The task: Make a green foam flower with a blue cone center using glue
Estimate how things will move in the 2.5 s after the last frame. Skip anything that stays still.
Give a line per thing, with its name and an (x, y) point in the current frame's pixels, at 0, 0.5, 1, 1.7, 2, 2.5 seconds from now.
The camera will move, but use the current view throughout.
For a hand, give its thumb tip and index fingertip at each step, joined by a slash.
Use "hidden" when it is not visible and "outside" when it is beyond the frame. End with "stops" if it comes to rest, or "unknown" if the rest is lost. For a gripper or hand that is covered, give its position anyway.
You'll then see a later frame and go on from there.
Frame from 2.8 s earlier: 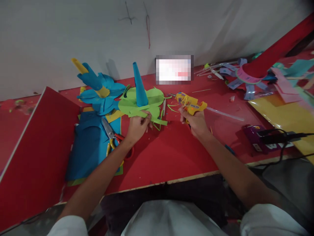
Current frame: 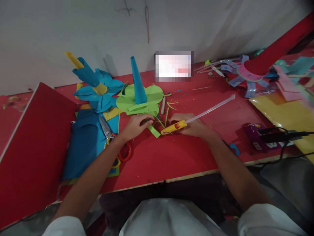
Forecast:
yellow hot glue gun: (175, 127) (175, 127) (175, 127) (179, 125) (180, 123) (186, 106)
left hand: (153, 120)/(154, 120) (154, 125)/(155, 121) (155, 125)/(155, 122) (155, 125)/(154, 123) (155, 126)/(153, 124) (154, 130)/(150, 126)
right hand: (172, 130)/(170, 126) (172, 131)/(171, 128) (173, 130)/(172, 127) (175, 131)/(176, 127) (175, 129)/(177, 126) (182, 110)/(181, 104)

